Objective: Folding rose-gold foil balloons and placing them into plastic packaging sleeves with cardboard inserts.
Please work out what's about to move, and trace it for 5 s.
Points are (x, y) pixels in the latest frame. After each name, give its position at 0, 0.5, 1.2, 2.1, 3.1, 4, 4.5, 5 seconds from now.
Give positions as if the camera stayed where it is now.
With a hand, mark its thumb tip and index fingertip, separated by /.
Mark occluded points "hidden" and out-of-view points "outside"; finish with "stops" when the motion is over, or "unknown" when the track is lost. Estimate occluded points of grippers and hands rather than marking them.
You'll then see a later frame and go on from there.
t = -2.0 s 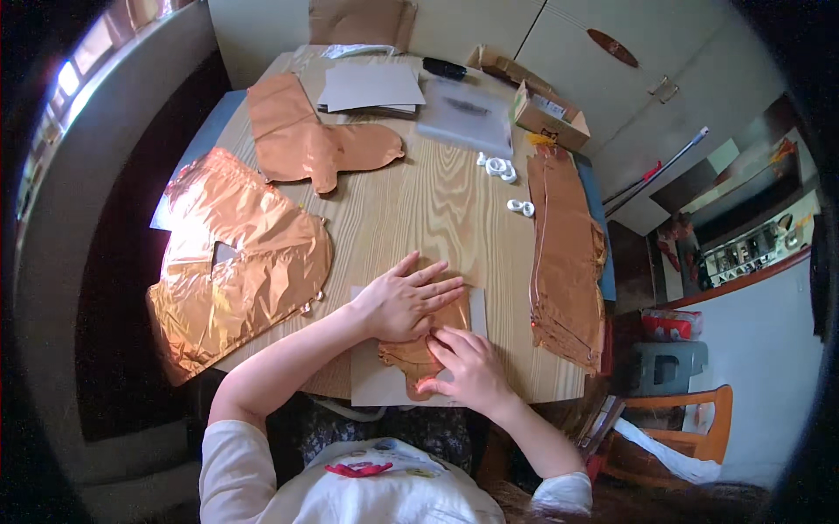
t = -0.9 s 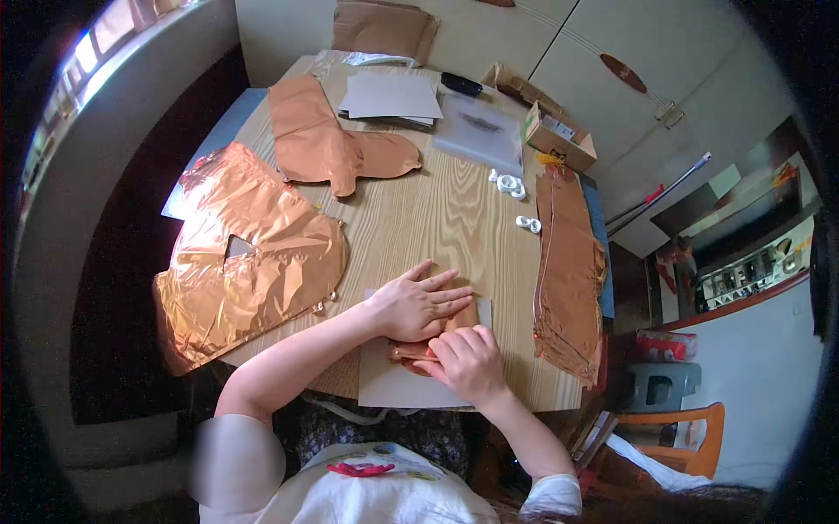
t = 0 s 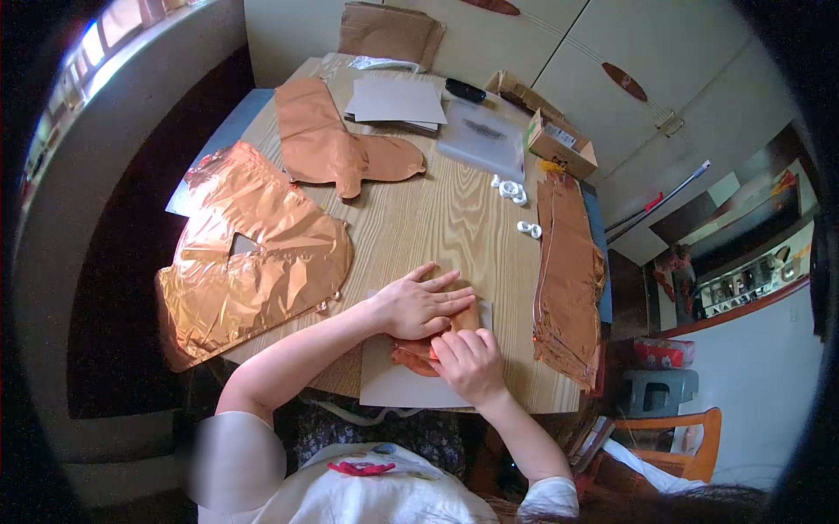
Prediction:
left hand: (444, 323)/(469, 298) (445, 323)/(469, 297) (443, 323)/(472, 299) (441, 353)/(472, 335) (436, 361)/(468, 342) (421, 354)/(419, 298) (402, 352)/(404, 289) (416, 365)/(442, 329)
right hand: (432, 354)/(439, 341) (437, 352)/(440, 346) (434, 376)/(436, 356) (417, 407)/(430, 371) (461, 339)/(464, 305) (440, 339)/(463, 300) (434, 366)/(465, 300) (434, 363)/(465, 298)

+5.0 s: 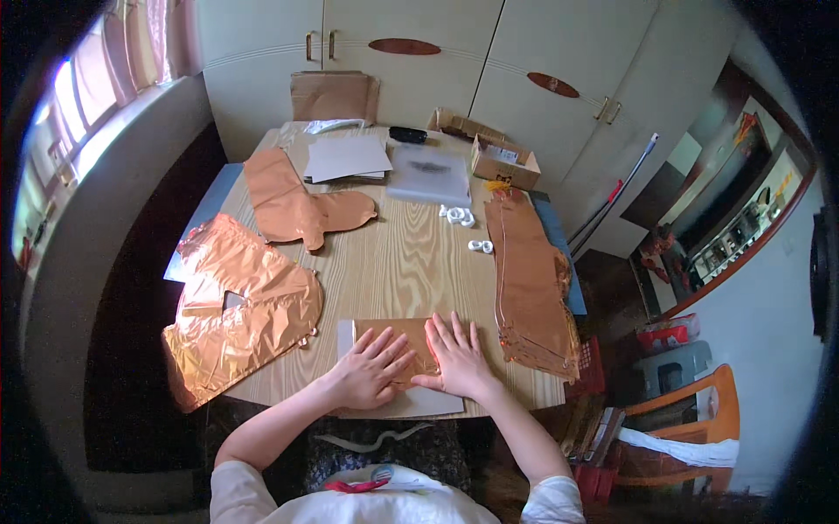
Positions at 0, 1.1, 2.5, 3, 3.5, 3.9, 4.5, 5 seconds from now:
folded rose-gold foil balloon: (400, 352) (397, 366) (387, 376) (387, 386) (359, 375) (293, 345) (355, 359) (374, 366)
cardboard insert printed FALL with white back: (401, 368) (529, 379) (475, 331) (475, 331) (462, 359) (427, 363) (383, 359) (391, 363)
left hand: (396, 386)/(413, 350) (398, 412)/(411, 362) (398, 434)/(391, 377) (382, 418)/(392, 387) (322, 413)/(343, 395) (258, 358)/(283, 343) (327, 364)/(348, 355) (348, 368)/(371, 367)
right hand: (413, 382)/(431, 319) (577, 399)/(580, 398) (384, 386)/(396, 332) (416, 378)/(422, 322) (466, 411)/(456, 392) (477, 333)/(476, 326) (436, 393)/(448, 366) (410, 355)/(405, 323)

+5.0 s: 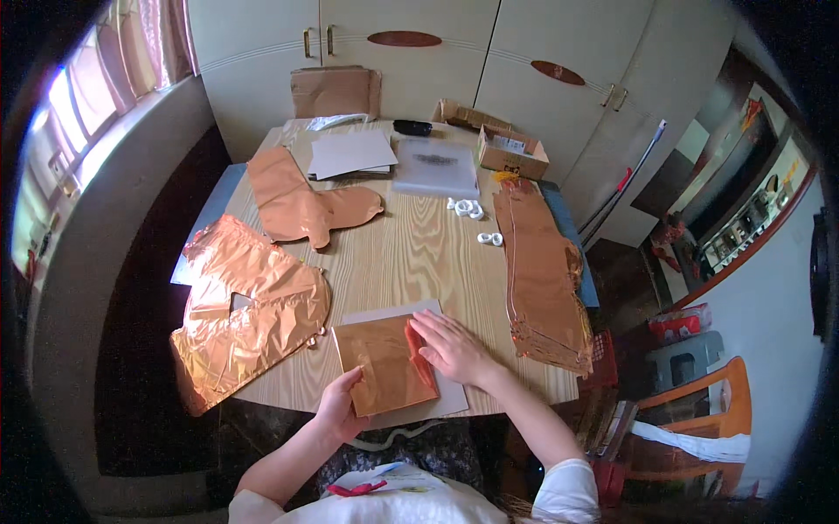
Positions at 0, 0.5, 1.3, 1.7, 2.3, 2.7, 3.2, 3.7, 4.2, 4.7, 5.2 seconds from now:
folded rose-gold foil balloon: (384, 364) (391, 364) (393, 364) (395, 364) (394, 367) (393, 367) (391, 370) (405, 362) stops
left hand: (358, 367)/(381, 365) (364, 365)/(387, 368) (387, 392)/(375, 340) (387, 404)/(373, 340) (379, 415)/(375, 341) (375, 420)/(368, 338) (371, 422)/(349, 345) (391, 414)/(389, 344) unknown
right hand: (421, 352)/(415, 319) (415, 361)/(417, 319) (415, 366)/(416, 321) (414, 369)/(417, 321) (435, 402)/(419, 323) (436, 406)/(420, 324) (441, 403)/(413, 326) (454, 382)/(407, 315) (453, 380)/(411, 302) stops

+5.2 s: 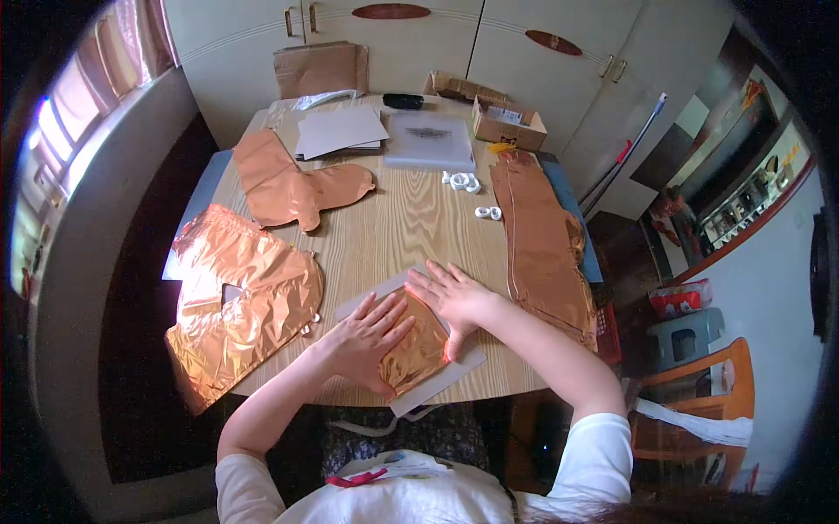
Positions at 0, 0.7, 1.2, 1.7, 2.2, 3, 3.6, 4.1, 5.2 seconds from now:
folded rose-gold foil balloon: (406, 342) (403, 339) (401, 342) (401, 342) (399, 341) (397, 343) (362, 382) (326, 359) (323, 364)
cardboard insert printed FALL with white back: (410, 339) (408, 337) (409, 339) (409, 339) (408, 338) (403, 339) (375, 379) (333, 350) (332, 353)
clear plastic packaging sleeve: hidden hidden hidden hidden hidden hidden hidden (428, 144) (432, 291)
left hand: (391, 396)/(413, 316) (389, 398)/(411, 321) (415, 370)/(426, 354) (414, 394)/(444, 375) (411, 404)/(438, 351) (377, 389)/(350, 331) (356, 418)/(364, 414) (324, 389)/(328, 384) (328, 401)/(331, 392)

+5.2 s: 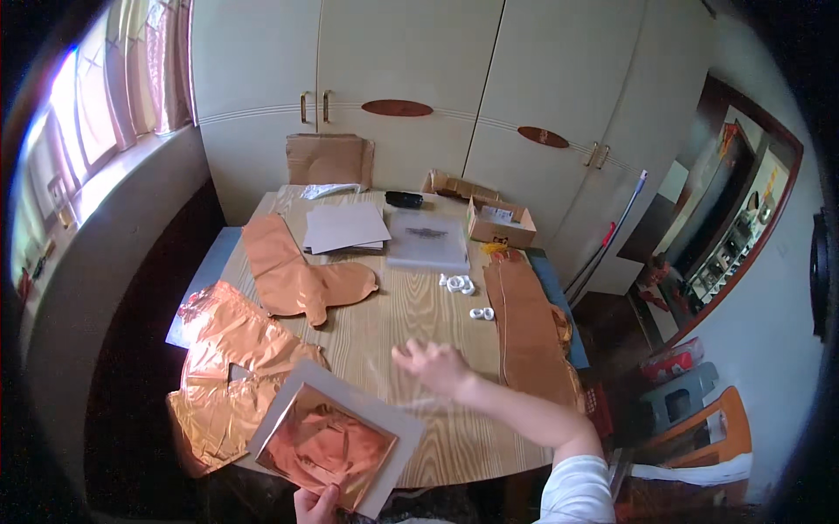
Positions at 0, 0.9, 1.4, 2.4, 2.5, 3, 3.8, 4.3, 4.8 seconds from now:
folded rose-gold foil balloon: (326, 448) (343, 451) (360, 459) (357, 460) (359, 460) (356, 461) (365, 463) (372, 452) (378, 445)
cardboard insert printed FALL with white back: (336, 439) (346, 444) (363, 455) (362, 456) (363, 454) (365, 453) (371, 460) (377, 448) (383, 440)
clear plastic packaging sleeve: (430, 386) (426, 376) (415, 383) (406, 391) (406, 391) (394, 414) (378, 444) stops
left hand: (331, 481)/(334, 474) (357, 487)/(359, 481) (368, 494)/(373, 487) (366, 491)/(373, 490) (368, 493)/(375, 490) (369, 492)/(378, 487) (355, 501)/(361, 501) (371, 497)/(377, 496) (374, 492)/(380, 494)
right hand: (416, 361)/(403, 346) (398, 403)/(400, 395) (383, 409)/(388, 405) (372, 421)/(378, 421) (376, 418)/(380, 417) (368, 439)/(372, 438) (367, 471)/(367, 469) (369, 481)/(367, 474) (382, 500)/(367, 484)

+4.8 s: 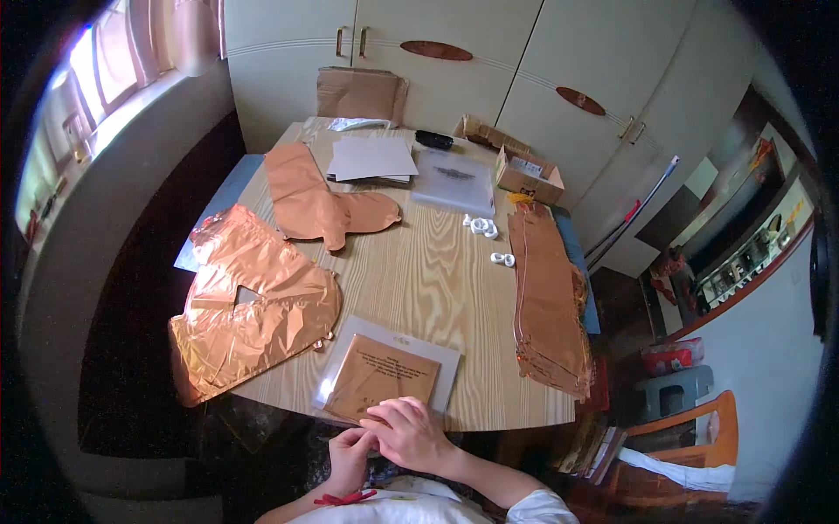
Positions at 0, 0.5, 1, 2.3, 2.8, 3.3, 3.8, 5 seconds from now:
folded rose-gold foil balloon: (383, 381) (385, 378) (384, 376) (396, 375) (412, 354) (410, 349) (402, 355) (393, 360)
cardboard insert printed FALL with white back: (388, 376) (390, 373) (388, 371) (397, 370) (415, 350) (416, 347) (404, 349) (393, 352)
clear plastic packaging sleeve: (388, 376) (390, 374) (388, 372) (397, 373) (416, 357) (419, 353) (404, 354) (393, 356)
small white ribbon roll: (496, 257) (496, 257) (496, 257) (496, 257) (496, 257) (463, 272) hidden hidden
left hand: (372, 432)/(377, 435) (374, 426)/(373, 433) (380, 431)/(379, 436) (363, 417)/(373, 398) (359, 377)/(370, 351) (360, 366)/(364, 348) (362, 377)/(364, 357) (367, 405)/(367, 384)
right hand: (380, 440)/(367, 421) (384, 433)/(370, 413) (390, 422)/(380, 399) (423, 416)/(415, 405) (491, 281)/(489, 272) (468, 289)/(468, 279) (433, 400)/(428, 389) (442, 219)/(440, 212)

